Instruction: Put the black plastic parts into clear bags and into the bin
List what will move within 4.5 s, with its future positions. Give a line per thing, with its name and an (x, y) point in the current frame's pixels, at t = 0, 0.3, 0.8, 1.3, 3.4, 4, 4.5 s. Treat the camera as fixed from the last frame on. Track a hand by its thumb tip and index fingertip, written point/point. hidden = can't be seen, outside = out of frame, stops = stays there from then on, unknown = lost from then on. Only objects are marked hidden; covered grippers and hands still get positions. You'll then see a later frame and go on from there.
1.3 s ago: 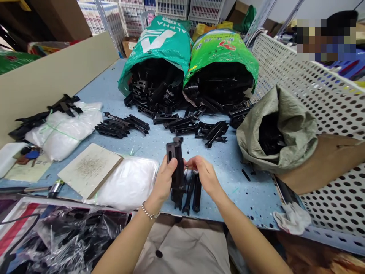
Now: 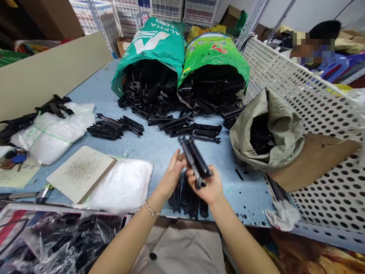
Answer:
black plastic part pair: (194, 161) (180, 178) (167, 180) (178, 189) (186, 176) stops
black plastic part pair: (205, 137) (205, 137) (205, 137) (203, 136) (177, 179) stops
black plastic part pair: (208, 129) (208, 129) (208, 129) (208, 129) (164, 189) (148, 195) (130, 191)
clear plastic bag: hidden hidden hidden hidden hidden (127, 186) (116, 191)
left hand: (179, 163)/(182, 154) (185, 171)/(184, 162) (168, 160)/(169, 160) (172, 177)/(168, 167) (157, 178)/(160, 171) (125, 198)/(127, 202) (123, 195)/(119, 201)
right hand: (202, 166)/(191, 167) (190, 169)/(191, 167) (172, 206)/(176, 208) (203, 141)/(203, 133) (186, 200)/(188, 179) (149, 213)/(149, 203) (134, 213)/(131, 207)

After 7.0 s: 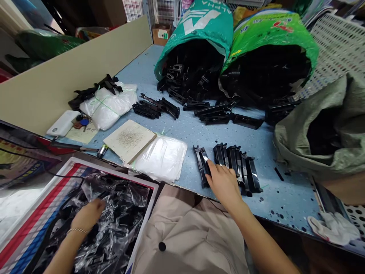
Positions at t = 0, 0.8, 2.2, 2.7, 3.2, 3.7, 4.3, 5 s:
black plastic part pair: (223, 157) (223, 157) (223, 157) (223, 157) (223, 157) (209, 171) (189, 158) (181, 175)
black plastic part pair: (204, 165) (189, 152) (185, 147) (171, 169) (139, 182) (118, 194) hidden hidden
clear plastic bag: (165, 158) (167, 157) (164, 158) (169, 162) (139, 178) (118, 194) hidden hidden
left hand: (117, 196)/(115, 202) (170, 164)/(161, 166) (145, 163)/(155, 158) (164, 184)/(177, 163) (140, 215)/(153, 199) (122, 193)/(123, 195) (172, 163)/(162, 166) (155, 162)/(163, 149)
right hand: (208, 173)/(208, 162) (191, 159)/(187, 159) (187, 155)/(184, 156) (174, 175)/(173, 173) (174, 196)/(162, 186) (215, 160)/(208, 160) (186, 168)/(181, 169) (187, 181)/(185, 184)

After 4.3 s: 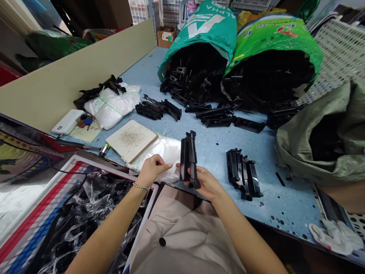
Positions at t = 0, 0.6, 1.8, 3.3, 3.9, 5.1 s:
black plastic part pair: (236, 167) (236, 167) (236, 167) (236, 167) (216, 166) (190, 162)
black plastic part pair: (189, 160) (180, 176) hidden hidden hidden hidden
clear plastic bag: (167, 157) (170, 155) (99, 209) hidden hidden hidden
clear plastic bag: hidden hidden (166, 159) (170, 157) (173, 158) (180, 155)
left hand: (172, 164)/(163, 167) (156, 162)/(164, 150) (103, 207)/(98, 213) (164, 157)/(159, 158) (177, 168)/(181, 163) (182, 180)/(192, 162)
right hand: (186, 170)/(181, 170) (186, 183)/(185, 186) (186, 167)/(183, 161) (182, 158)/(181, 162) (214, 173)/(210, 174) (186, 168)/(185, 170)

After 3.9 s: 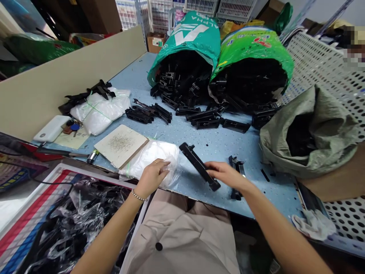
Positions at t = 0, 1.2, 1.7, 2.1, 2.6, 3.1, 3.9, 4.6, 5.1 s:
black plastic part pair: (237, 170) (237, 170) (237, 170) (237, 170) (237, 170) (237, 170) (245, 198) (202, 171) hidden
black plastic part pair: (199, 166) (174, 162) hidden hidden hidden hidden hidden hidden hidden
clear plastic bag: hidden (189, 156) (190, 161) (196, 161) (204, 158) (207, 165) (222, 165) (200, 166) hidden
left hand: (168, 171)/(172, 165) (173, 182)/(182, 163) unknown
right hand: (203, 174)/(200, 174) (177, 170)/(176, 172) (188, 173)/(187, 175) (187, 162)/(188, 165) (204, 157)/(203, 161) (220, 166)/(216, 170) (244, 199)/(235, 190) (205, 188)/(204, 183) (237, 128)/(236, 119)

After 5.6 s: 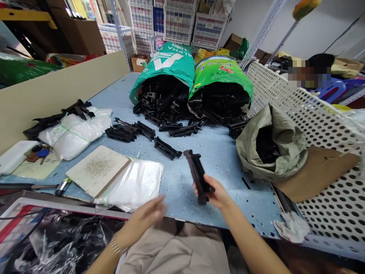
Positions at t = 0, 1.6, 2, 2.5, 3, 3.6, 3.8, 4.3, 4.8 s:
black plastic part pair: (198, 177) (218, 197) stops
black plastic part pair: (168, 148) (179, 176) (177, 177) (184, 188) (183, 192) (183, 192) (185, 187) (200, 197) (200, 197)
black plastic part pair: hidden (184, 131) (184, 131) (182, 129) (176, 152) (182, 167) (177, 168) (190, 176) (190, 176)
black plastic part pair: hidden hidden hidden hidden (193, 126) (193, 126) (193, 126) (191, 132) (186, 178)
left hand: (162, 214)/(168, 209) (182, 165)/(181, 160) (179, 162)/(181, 165) (186, 179)/(180, 173) (180, 164)/(168, 152) (178, 163)/(179, 155) (174, 168)/(174, 162) (178, 166)/(175, 161) (190, 168)/(189, 168)
right hand: (202, 173)/(194, 180) (193, 170)/(189, 171) (186, 179)/(188, 185) (189, 131)/(184, 127) (190, 171)/(187, 167) (182, 192)/(185, 193) (188, 160)/(189, 166) (193, 142)/(194, 148) (192, 158)/(192, 163)

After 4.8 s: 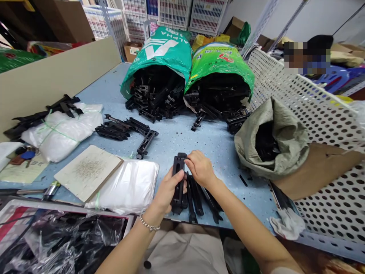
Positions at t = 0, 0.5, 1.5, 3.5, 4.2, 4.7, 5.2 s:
black plastic part pair: (179, 183) (169, 184) hidden (177, 190) stops
black plastic part pair: hidden hidden (178, 186) (159, 199) (161, 197) (162, 193) (163, 191)
left hand: (184, 171)/(184, 169) (171, 172)/(164, 168) (185, 175)/(186, 175) (164, 185)/(166, 190) (165, 185)/(167, 188) (167, 182)/(168, 183) (166, 180)/(168, 181)
right hand: (186, 159)/(187, 163) (177, 197)/(179, 198) (190, 175)/(188, 163) unknown

